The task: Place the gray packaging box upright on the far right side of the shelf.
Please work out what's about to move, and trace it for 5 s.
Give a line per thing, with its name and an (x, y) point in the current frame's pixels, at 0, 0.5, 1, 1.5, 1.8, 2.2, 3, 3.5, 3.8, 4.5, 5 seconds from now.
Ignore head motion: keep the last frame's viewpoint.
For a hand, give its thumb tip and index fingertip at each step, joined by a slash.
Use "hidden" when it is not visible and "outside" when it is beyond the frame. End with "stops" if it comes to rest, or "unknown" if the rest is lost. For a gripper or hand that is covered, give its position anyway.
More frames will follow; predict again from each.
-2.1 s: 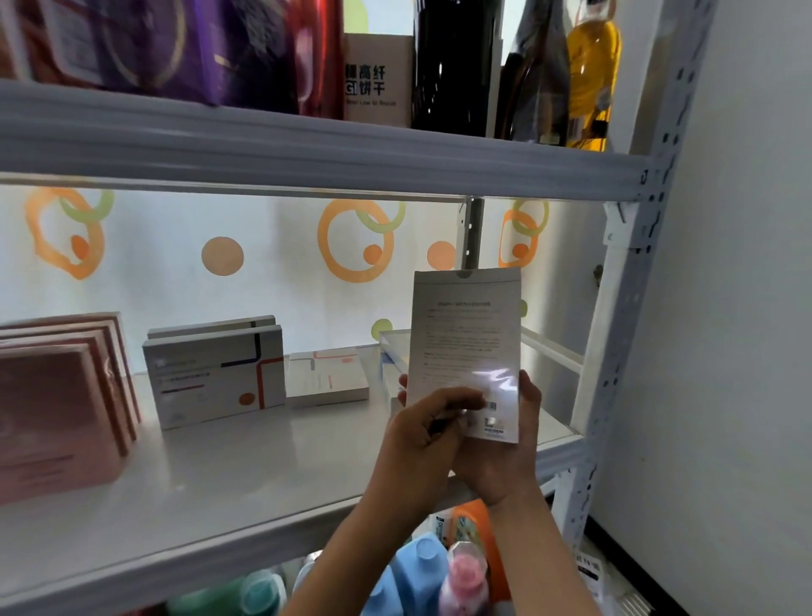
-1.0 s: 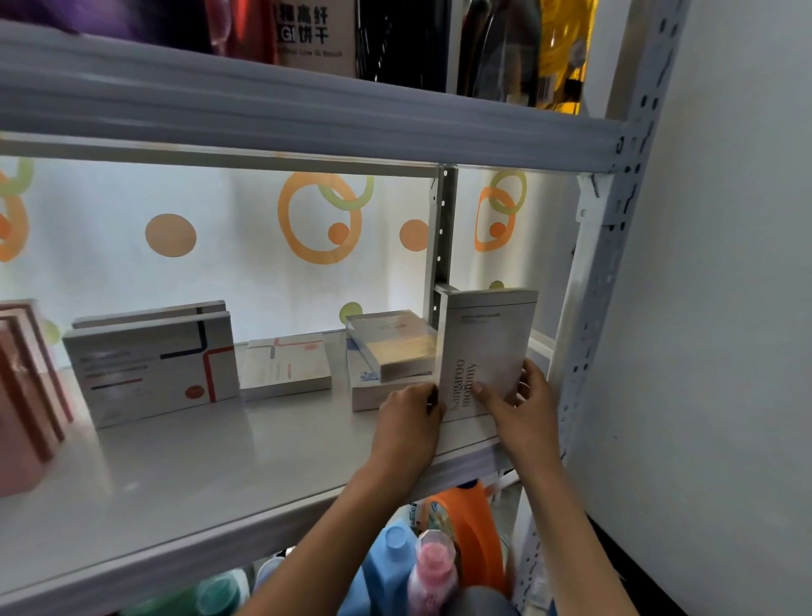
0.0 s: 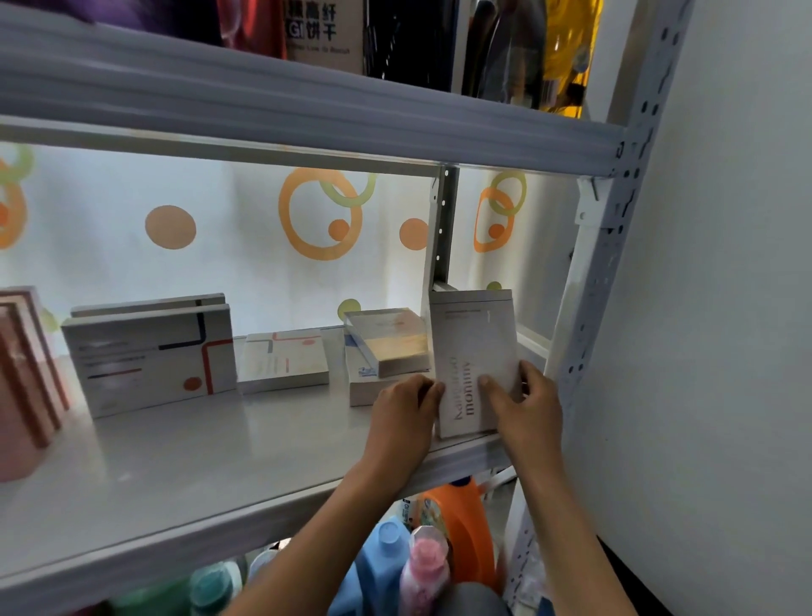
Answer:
tall light gray packaging box: (475, 362) (458, 369) (454, 372) (476, 374) stops
white box with red and navy lines: (282, 358) (282, 358) (282, 358) (282, 358) (282, 358) (281, 362) (288, 375) (236, 357) (211, 348) (159, 368) (131, 384)
left hand: (442, 380)/(445, 398) (439, 381)/(438, 402) (435, 390)/(431, 402) (350, 377)/(356, 378) (267, 383)/(280, 371) (267, 388)/(277, 380) (261, 405)/(241, 369) (179, 406)/(155, 363) (126, 376)/(104, 342) (112, 426)/(122, 377) (41, 411)/(84, 383)
right hand: (481, 372)/(499, 366) (474, 379)/(497, 363) (473, 391)/(496, 368) (398, 366)/(403, 335) (297, 371)/(292, 337) (289, 400)/(297, 377) (309, 430)/(312, 405) (257, 396)/(297, 363) (224, 397)/(237, 377) (194, 435)/(195, 375) (118, 434)/(134, 374)

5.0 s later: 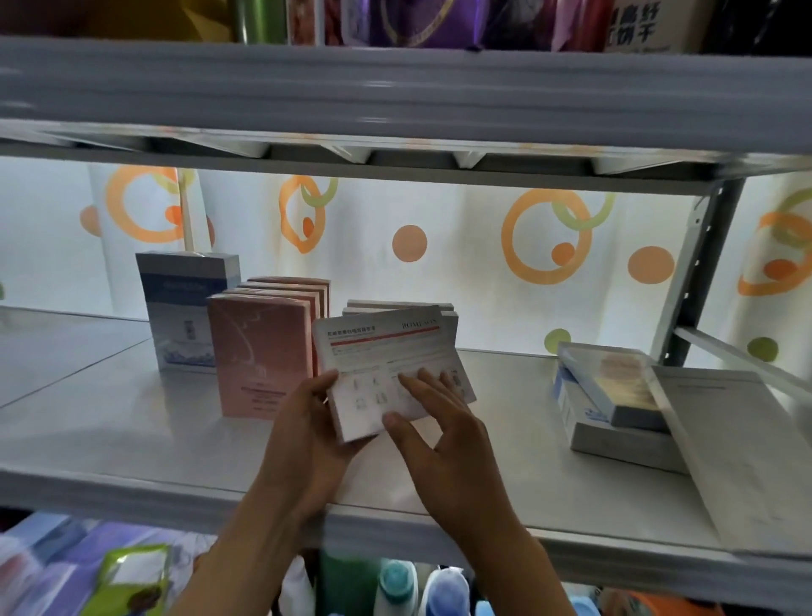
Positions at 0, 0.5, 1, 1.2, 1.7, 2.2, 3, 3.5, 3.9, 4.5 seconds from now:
white box with red and navy lines: (393, 371) (430, 368) (419, 402) (417, 392) (410, 368) (405, 363) (401, 364) stops
blue and white Romeson box: (612, 431) (612, 431) (612, 431) (612, 431) (612, 431) (612, 431) (612, 431) (612, 431) (603, 425) (580, 416)
silver and gold face mask box: (613, 385) (613, 385) (613, 385) (613, 385) (613, 385) (613, 385) (613, 385) (613, 385) (618, 375) (599, 364)
left hand: (340, 377)/(361, 362) (402, 381)/(424, 356) (393, 401)/(360, 356) (383, 395)/(365, 366) (361, 371)/(362, 356) (381, 392)/(376, 354) (373, 403)/(373, 396) (538, 402)/(548, 402) (601, 401)/(571, 412) (547, 413)/(528, 425)
right hand: (385, 412)/(400, 363) (399, 405)/(419, 373) (465, 426)/(449, 406) (473, 412)/(457, 392) (458, 383)/(450, 382) (447, 381)/(444, 375) (435, 400)/(457, 379) (630, 400)/(633, 368) (608, 391)/(648, 351) (597, 384)/(627, 369)

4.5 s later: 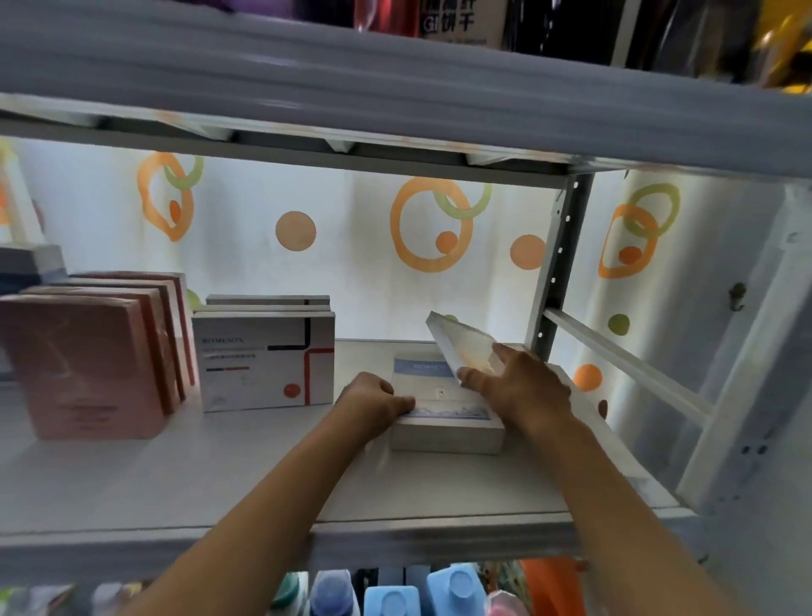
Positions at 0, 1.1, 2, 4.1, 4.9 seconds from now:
blue and white Romeson box: (441, 400) (400, 410) (430, 366) (319, 350) outside
left hand: (415, 400)/(399, 413) (370, 408)/(363, 413) (391, 423)/(379, 365) (329, 430)/(304, 370) outside
right hand: (456, 369)/(490, 351) (432, 406)/(440, 428) (423, 407)/(464, 375) (364, 376)/(381, 343) outside

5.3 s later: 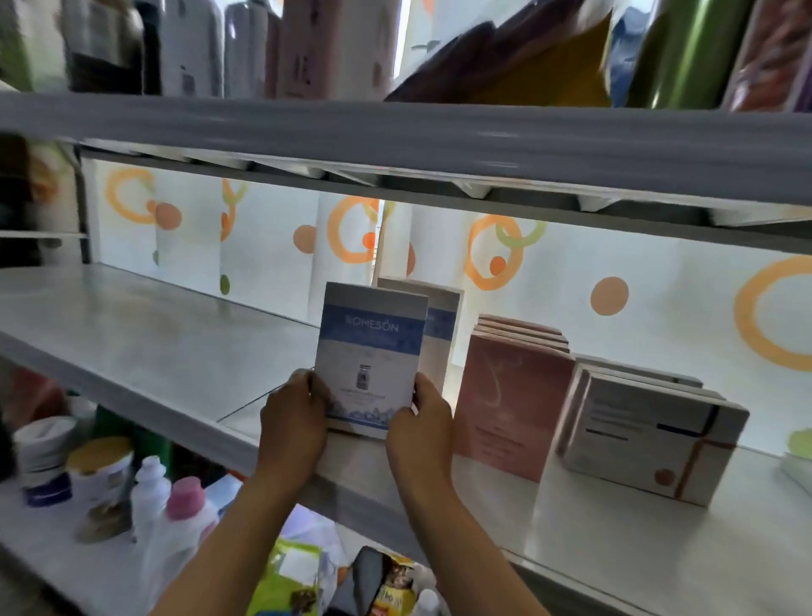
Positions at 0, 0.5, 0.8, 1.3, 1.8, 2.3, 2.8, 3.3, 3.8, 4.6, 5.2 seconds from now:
blue and white Romeson box: (369, 361) (400, 350) (403, 349) (403, 350) (403, 351) (410, 352) (410, 352) (410, 352) hidden hidden hidden
silver and gold face mask box: (801, 470) (801, 470) (801, 470) (801, 470) (801, 470) (801, 470) (801, 470) (801, 470) (810, 504) (768, 494) outside
left hand: (313, 386)/(324, 392) (345, 372)/(352, 370) (349, 376)/(357, 369) (361, 377)/(358, 366) (357, 381)/(344, 368) (345, 434)/(365, 427) (644, 493)/(663, 485) outside outside outside/(795, 465) outside
right hand: (405, 414)/(400, 368) (405, 415)/(429, 366) (407, 419)/(449, 373) (404, 421)/(453, 383) (396, 426)/(449, 391) (404, 472)/(398, 488) (679, 571)/(645, 511) outside outside outside outside

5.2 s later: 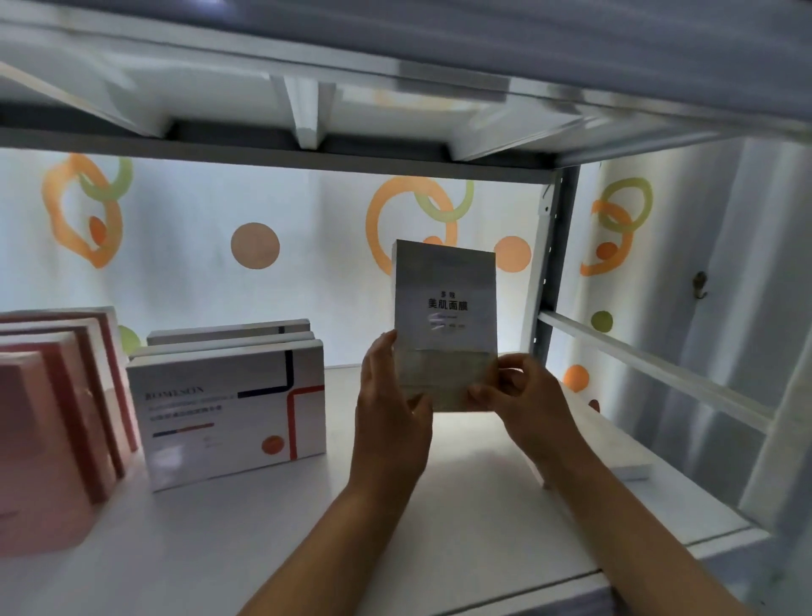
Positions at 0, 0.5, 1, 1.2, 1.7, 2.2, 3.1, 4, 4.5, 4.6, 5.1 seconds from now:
silver and gold face mask box: (444, 326) (458, 325) (438, 334) (451, 334) (485, 323) (489, 319) (433, 328) (448, 347) (453, 350) stops
left hand: (433, 395)/(403, 331) (428, 377)/(410, 325) (435, 354)/(404, 324) (438, 358)/(437, 322) (439, 386)/(447, 365) (443, 381)/(448, 366) (433, 352)/(425, 343) (402, 388)/(399, 367) (404, 381)/(399, 375) (406, 380)/(397, 373) (416, 393)/(412, 412)
right hand: (473, 389)/(490, 367) (463, 374)/(490, 359) (468, 365)/(477, 339) (465, 370)/(453, 361) (543, 341)/(475, 335) (547, 346)/(486, 347) (443, 388)/(459, 358) (474, 390)/(480, 355) (482, 387)/(485, 360) (483, 386)/(487, 359) (507, 373)/(518, 346)

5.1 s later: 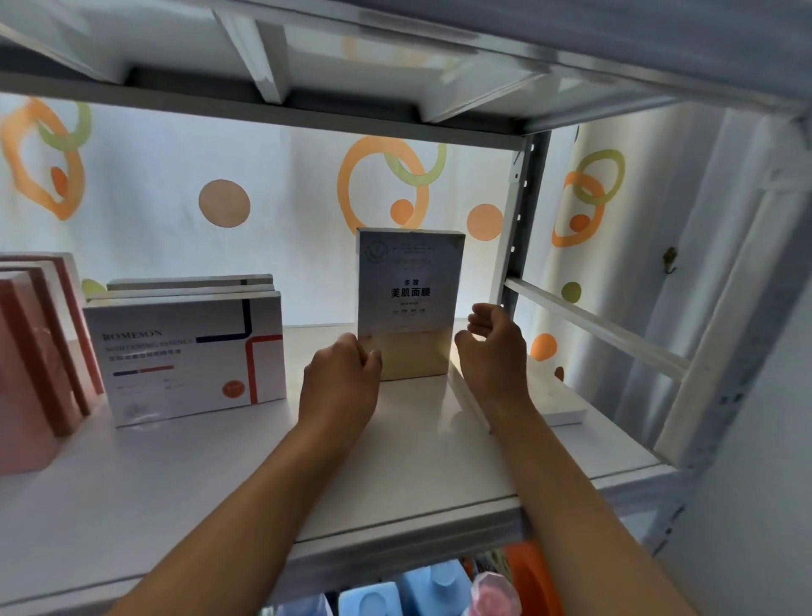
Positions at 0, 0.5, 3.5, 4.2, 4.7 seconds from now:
tall light gray packaging box: (543, 391) (518, 385) (676, 374) (534, 357) (500, 369)
silver and gold face mask box: (407, 305) (428, 312) stops
left hand: (373, 346)/(369, 364) (497, 391)/(474, 401) (492, 388)/(512, 365) (491, 352)/(491, 352) (438, 381)/(452, 360)
right hand: (462, 331)/(475, 307) (513, 387)/(554, 387) unknown

